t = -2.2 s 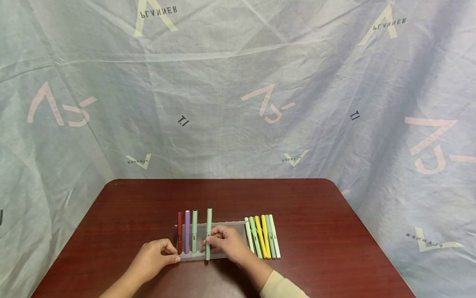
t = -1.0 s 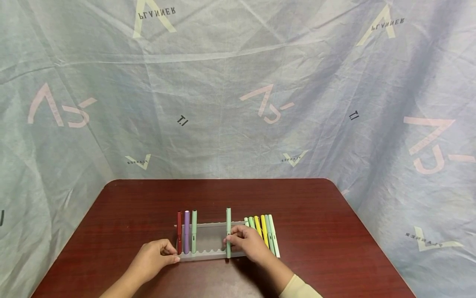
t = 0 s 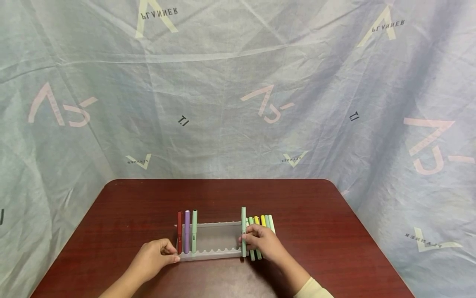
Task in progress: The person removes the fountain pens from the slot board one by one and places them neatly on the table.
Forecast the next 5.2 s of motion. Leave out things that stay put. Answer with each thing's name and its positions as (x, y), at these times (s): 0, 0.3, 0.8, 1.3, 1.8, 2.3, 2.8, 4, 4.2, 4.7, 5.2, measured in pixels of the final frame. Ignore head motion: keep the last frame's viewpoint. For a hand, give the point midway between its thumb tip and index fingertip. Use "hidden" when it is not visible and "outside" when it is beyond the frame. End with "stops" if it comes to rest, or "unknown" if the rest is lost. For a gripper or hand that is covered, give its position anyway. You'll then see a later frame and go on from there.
light green fountain pen: (244, 232) (248, 232) (261, 229) (277, 225) (281, 229) (279, 234) stops
right hand: (245, 237) (249, 236) (263, 232) (278, 226) (282, 229) (282, 235) (282, 236) (280, 218) (268, 218) (230, 234) (207, 235)

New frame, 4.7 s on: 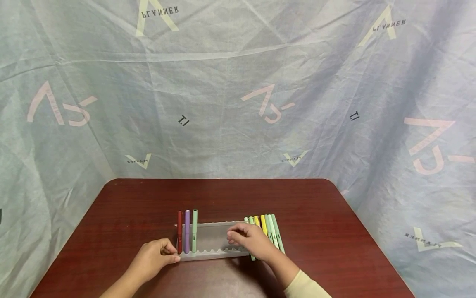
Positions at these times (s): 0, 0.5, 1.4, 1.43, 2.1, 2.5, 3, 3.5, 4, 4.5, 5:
light green fountain pen: (195, 231) (195, 231) (194, 230) (194, 230) (193, 238) (199, 237) (205, 238) (212, 237) (220, 236) (228, 235) (235, 234)
right hand: (230, 234) (207, 235) (195, 234) (195, 234) (193, 242) (199, 242) (205, 242) (212, 241) (221, 240) (229, 240) (236, 239)

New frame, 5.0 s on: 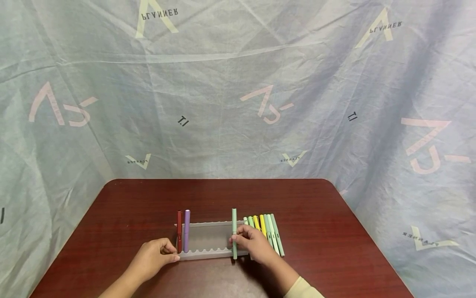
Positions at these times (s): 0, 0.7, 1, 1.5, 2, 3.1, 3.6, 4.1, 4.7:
light green fountain pen: (234, 233) (246, 233) (252, 231) (270, 225) (286, 223) (283, 233) stops
right hand: (235, 238) (247, 236) (252, 234) (270, 227) (287, 225) (286, 235) (285, 235) (286, 229) (252, 229)

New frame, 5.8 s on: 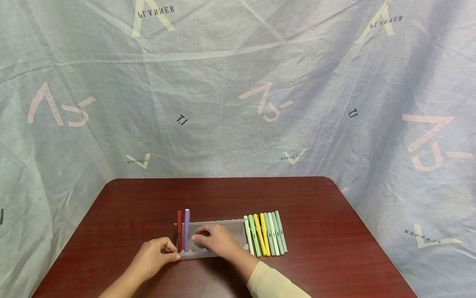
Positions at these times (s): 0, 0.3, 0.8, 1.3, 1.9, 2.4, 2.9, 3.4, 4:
purple fountain pen: (187, 230) (187, 230) (186, 230) (187, 228) (186, 236) (192, 237) (200, 235) (207, 235) (219, 233)
right hand: (195, 236) (188, 238) (188, 240) (188, 235) (186, 242) (192, 241) (200, 240) (207, 239) (218, 238)

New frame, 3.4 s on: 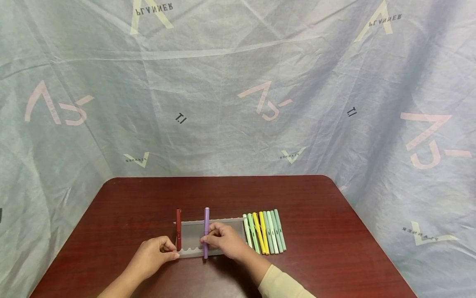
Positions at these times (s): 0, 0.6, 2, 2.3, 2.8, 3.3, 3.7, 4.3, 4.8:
purple fountain pen: (206, 233) (218, 232) (245, 229) (251, 229) (276, 222) (287, 229) stops
right hand: (206, 238) (218, 237) (245, 234) (252, 233) (277, 225) (289, 231) (288, 232) (287, 230) (285, 218)

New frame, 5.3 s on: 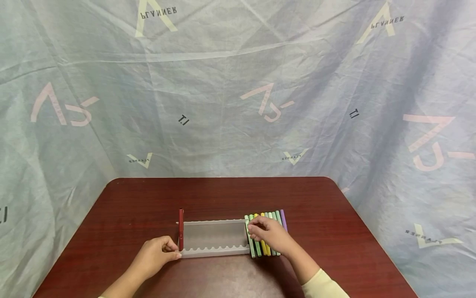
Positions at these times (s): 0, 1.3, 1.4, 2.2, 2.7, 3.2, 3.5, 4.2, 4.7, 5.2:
red fountain pen: (181, 230) (181, 230) (181, 230) (182, 225) (185, 231) (190, 233) (194, 233) (205, 234) (217, 232) (227, 232)
right hand: (251, 228) (183, 235) (182, 235) (183, 230) (185, 237) (191, 238) (194, 238) (205, 238) (217, 236) (227, 236)

